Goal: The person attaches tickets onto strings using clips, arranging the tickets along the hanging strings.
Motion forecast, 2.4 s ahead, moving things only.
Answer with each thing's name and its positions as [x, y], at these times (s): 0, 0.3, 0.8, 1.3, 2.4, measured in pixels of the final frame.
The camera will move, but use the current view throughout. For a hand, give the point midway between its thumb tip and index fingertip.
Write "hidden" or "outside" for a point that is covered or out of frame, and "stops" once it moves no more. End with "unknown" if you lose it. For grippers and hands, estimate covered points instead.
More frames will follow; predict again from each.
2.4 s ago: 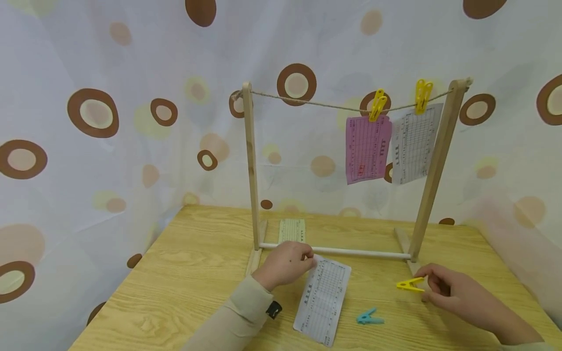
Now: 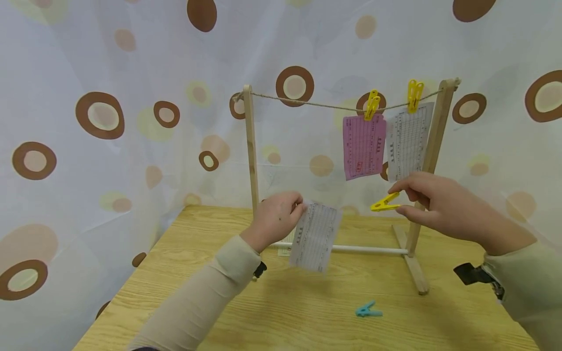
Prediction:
white paper ticket: [315, 237] [316, 222] [318, 195] [321, 169] [323, 148]
yellow plastic clip: [385, 203] [383, 183] [370, 151] [353, 107] [337, 105]
left hand: [310, 207] [310, 195] [309, 168] [313, 145] [315, 125]
right hand: [396, 203] [394, 183] [383, 150] [365, 106] [349, 100]

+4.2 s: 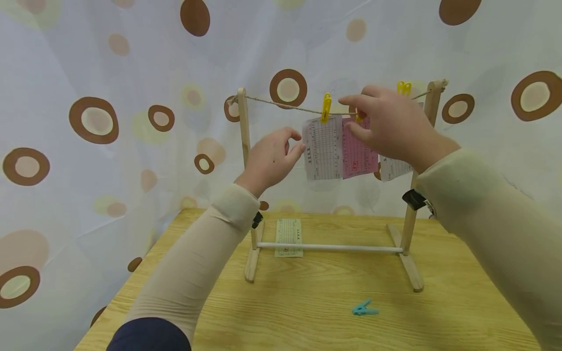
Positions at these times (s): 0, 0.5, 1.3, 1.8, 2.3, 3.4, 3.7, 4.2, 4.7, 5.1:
pale yellow-green paper ticket: [289, 238] [289, 238] [289, 238] [289, 238] [289, 238] [297, 254] [297, 254] [298, 258] [301, 274] [301, 289]
left hand: [309, 144] [307, 167] [300, 218] [298, 247] [294, 256] [296, 264] [298, 260] [302, 262] [303, 274] [303, 289]
right hand: [347, 118] [358, 151] [362, 220] [368, 257] [372, 288] [371, 302] stops

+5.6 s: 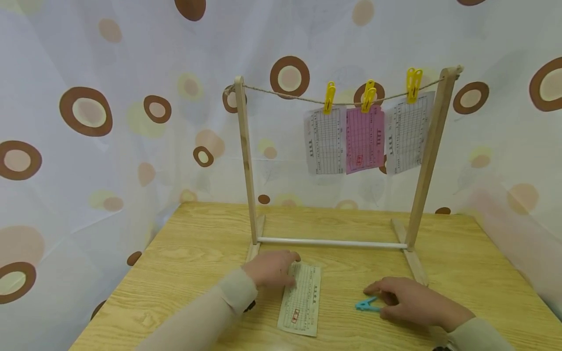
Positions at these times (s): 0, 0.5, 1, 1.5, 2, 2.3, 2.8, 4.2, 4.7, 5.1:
pale yellow-green paper ticket: [300, 299] [300, 299] [299, 299] [298, 295] [298, 283] [304, 276] [301, 263] [290, 213] [283, 196] [280, 187]
blue plastic clip: [368, 305] [370, 297] [373, 287] [371, 280] [370, 270] [372, 266] [372, 256] [365, 193] [357, 167] [344, 147]
left hand: [304, 269] [305, 267] [303, 271] [301, 270] [303, 251] [304, 243] [300, 230] [288, 186] [283, 171] [280, 159]
right hand: [373, 298] [375, 291] [378, 280] [378, 273] [378, 268] [379, 264] [379, 252] [377, 191] [370, 167] [358, 148]

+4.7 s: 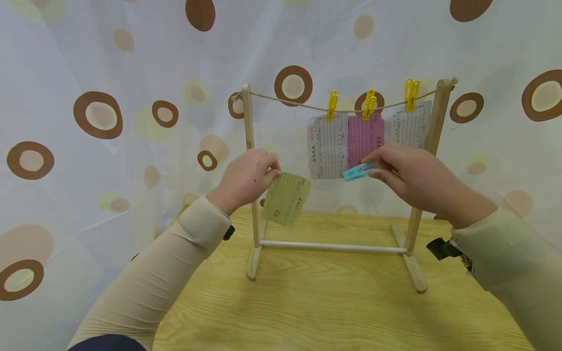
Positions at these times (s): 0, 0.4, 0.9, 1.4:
pale yellow-green paper ticket: [286, 199] [284, 190] [278, 174] [274, 154]
blue plastic clip: [358, 172] [346, 152] [332, 127] [320, 104]
left hand: [287, 175] [284, 164] [276, 148] [273, 126]
right hand: [371, 171] [359, 153] [346, 127] [333, 102]

